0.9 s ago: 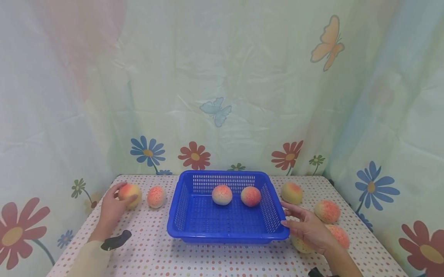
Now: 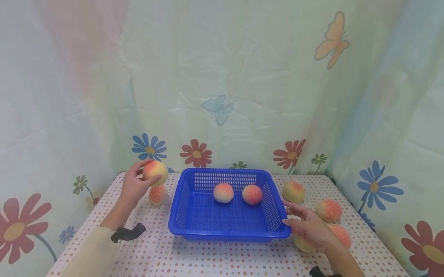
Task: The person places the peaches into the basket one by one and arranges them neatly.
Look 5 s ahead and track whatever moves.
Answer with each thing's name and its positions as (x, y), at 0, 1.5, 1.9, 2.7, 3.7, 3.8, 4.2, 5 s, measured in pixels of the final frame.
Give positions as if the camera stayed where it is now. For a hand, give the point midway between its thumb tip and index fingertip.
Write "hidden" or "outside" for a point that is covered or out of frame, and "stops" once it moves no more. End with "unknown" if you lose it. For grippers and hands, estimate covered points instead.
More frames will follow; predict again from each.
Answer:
yellow peach with red top: (155, 173) (195, 175) (197, 178) (201, 182) (199, 187) (200, 187) (200, 191) (199, 194)
left hand: (166, 167) (205, 169) (207, 172) (213, 178) (214, 184) (214, 185) (213, 189) (207, 186)

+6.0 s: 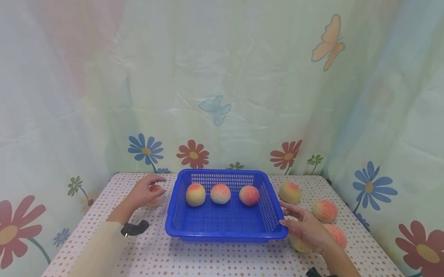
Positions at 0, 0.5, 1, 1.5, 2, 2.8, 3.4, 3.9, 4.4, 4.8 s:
speckled pink peach: (155, 195) (155, 195) (154, 195) (155, 195) (154, 195) (158, 186) (166, 179) (187, 182) (199, 182) (208, 182)
left hand: (175, 185) (168, 186) (168, 189) (167, 191) (166, 191) (169, 184) (177, 177) (195, 178) (207, 178) (215, 179)

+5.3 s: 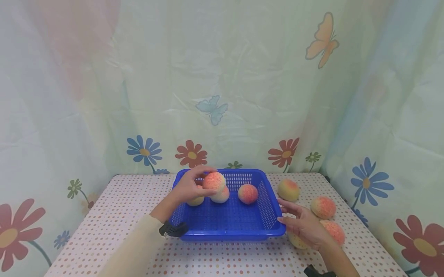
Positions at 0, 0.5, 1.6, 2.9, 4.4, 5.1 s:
speckled pink peach: (214, 183) (226, 185) (246, 196) (253, 210) stops
left hand: (226, 182) (239, 183) (258, 195) (264, 208) (262, 202) (261, 207)

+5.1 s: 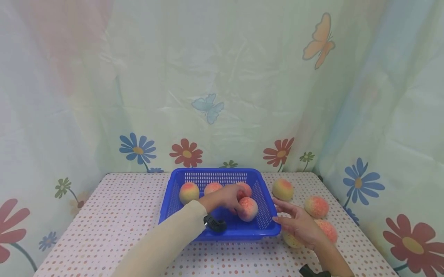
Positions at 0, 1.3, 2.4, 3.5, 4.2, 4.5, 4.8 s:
left hand: (256, 206) (218, 194) (176, 200) stops
right hand: (282, 207) (294, 205) (312, 214) (304, 223) (299, 226) (301, 223) (323, 219)

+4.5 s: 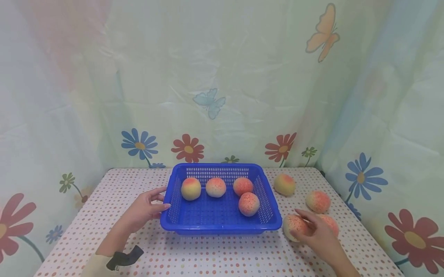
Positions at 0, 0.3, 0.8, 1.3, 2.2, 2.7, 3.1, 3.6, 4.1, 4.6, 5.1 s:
pink and cream peach: (327, 225) (327, 225) (324, 228) (324, 226) (315, 211) (297, 202) (279, 196) (260, 193) (239, 193) (225, 196) (220, 199)
right hand: (302, 218) (325, 214) (328, 218) (330, 219) (321, 204) (305, 196) (288, 191) (269, 189) (248, 189) (234, 192) (229, 196)

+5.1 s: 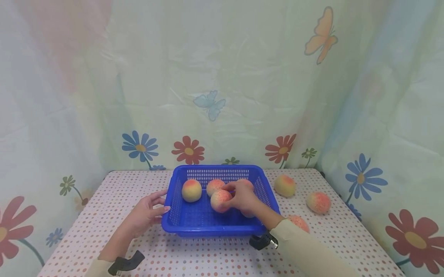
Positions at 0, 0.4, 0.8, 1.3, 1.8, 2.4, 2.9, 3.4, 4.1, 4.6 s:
right hand: (230, 198) (230, 201) (229, 199) (229, 199) (249, 194) (295, 202) (298, 216) (300, 220) (301, 222) (304, 222)

